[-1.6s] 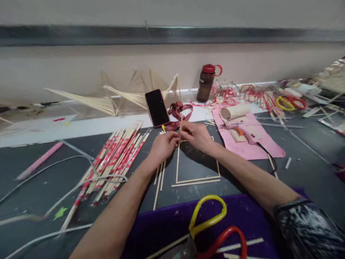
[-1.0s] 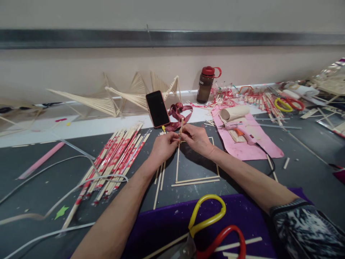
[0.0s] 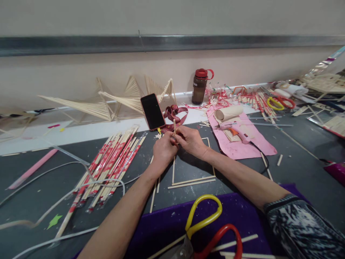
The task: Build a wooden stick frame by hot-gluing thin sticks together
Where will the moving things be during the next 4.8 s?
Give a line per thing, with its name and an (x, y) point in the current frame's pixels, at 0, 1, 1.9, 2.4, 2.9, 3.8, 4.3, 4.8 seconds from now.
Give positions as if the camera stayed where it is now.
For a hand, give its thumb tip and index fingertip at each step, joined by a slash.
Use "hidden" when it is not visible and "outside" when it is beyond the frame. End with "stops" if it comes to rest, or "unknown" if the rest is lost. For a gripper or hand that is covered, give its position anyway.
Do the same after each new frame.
right hand: (174, 135)/(175, 139) (175, 135)/(176, 139) (174, 136)/(175, 133) (196, 136)/(192, 135) (197, 137)/(195, 137) (175, 135)/(175, 137) stops

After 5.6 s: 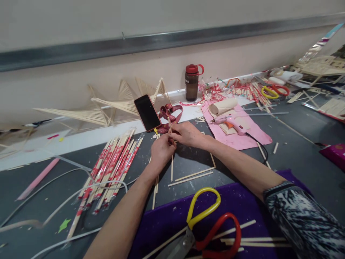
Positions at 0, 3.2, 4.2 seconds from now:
left hand: (173, 144)/(172, 142) (172, 133)/(167, 136) (184, 143)/(180, 146)

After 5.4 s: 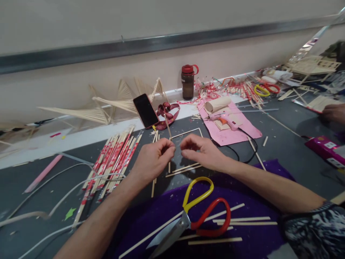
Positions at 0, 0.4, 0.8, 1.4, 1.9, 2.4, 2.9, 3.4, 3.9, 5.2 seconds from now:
thin wooden stick: (183, 171) (183, 171) (183, 171) (182, 171) (187, 169) (193, 180) (190, 180) stops
left hand: (175, 148)/(175, 155) (168, 164)/(169, 163) (169, 165)/(170, 163) (167, 174)/(168, 174) (167, 176)/(167, 179) (170, 187)/(170, 192) (155, 162)/(158, 160) (167, 169)/(172, 168) (169, 171)/(176, 171) (172, 172)/(175, 169)
right hand: (184, 154)/(182, 150) (198, 159)/(198, 160) (229, 148)/(228, 150) (197, 167)/(199, 168) (204, 158)/(205, 160) (202, 163)/(203, 165) (203, 160)/(203, 161) (193, 166)/(192, 166) (194, 165)/(193, 167) (203, 130)/(195, 123)

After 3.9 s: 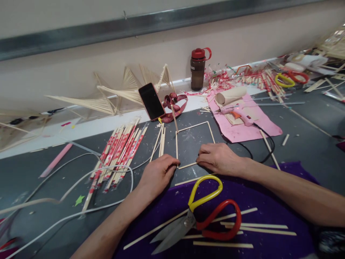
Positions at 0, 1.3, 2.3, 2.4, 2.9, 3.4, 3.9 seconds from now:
right hand: (201, 162)/(200, 163) (212, 124)/(204, 116) (210, 127)/(204, 122) (205, 136)/(202, 134) (199, 163)/(201, 163) (198, 164)/(200, 163) (216, 145)/(215, 148)

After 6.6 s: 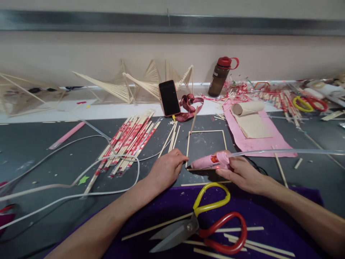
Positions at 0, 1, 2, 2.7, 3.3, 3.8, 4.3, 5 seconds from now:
pink hot glue gun: (213, 161) (219, 154) (270, 119) (261, 119) (264, 122) (261, 128) stops
right hand: (217, 170)/(231, 178) (223, 162)/(222, 165) (268, 118)/(267, 122) (264, 121)/(263, 125) (275, 125)/(268, 128) (278, 137)/(270, 139) (270, 140)/(266, 134) (201, 167)/(201, 167)

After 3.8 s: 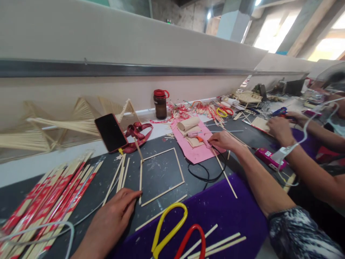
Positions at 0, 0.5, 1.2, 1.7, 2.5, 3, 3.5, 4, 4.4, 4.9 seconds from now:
left hand: (138, 197)/(145, 193) (138, 200)/(147, 195) (141, 201)/(148, 196) (142, 200)/(147, 197) (142, 200)/(147, 198) (142, 200)/(147, 199) (142, 200)/(148, 198) (135, 197)/(142, 193) (136, 198)/(142, 193) (140, 193)/(141, 182)
right hand: (214, 143)/(211, 145) (209, 147)/(206, 143) (158, 198)/(161, 196) (159, 196)/(161, 197) (159, 196)/(162, 198) (159, 196)/(162, 198) (158, 197)/(161, 199) (158, 196)/(161, 197) (158, 193)/(161, 192) (179, 150)/(171, 144)

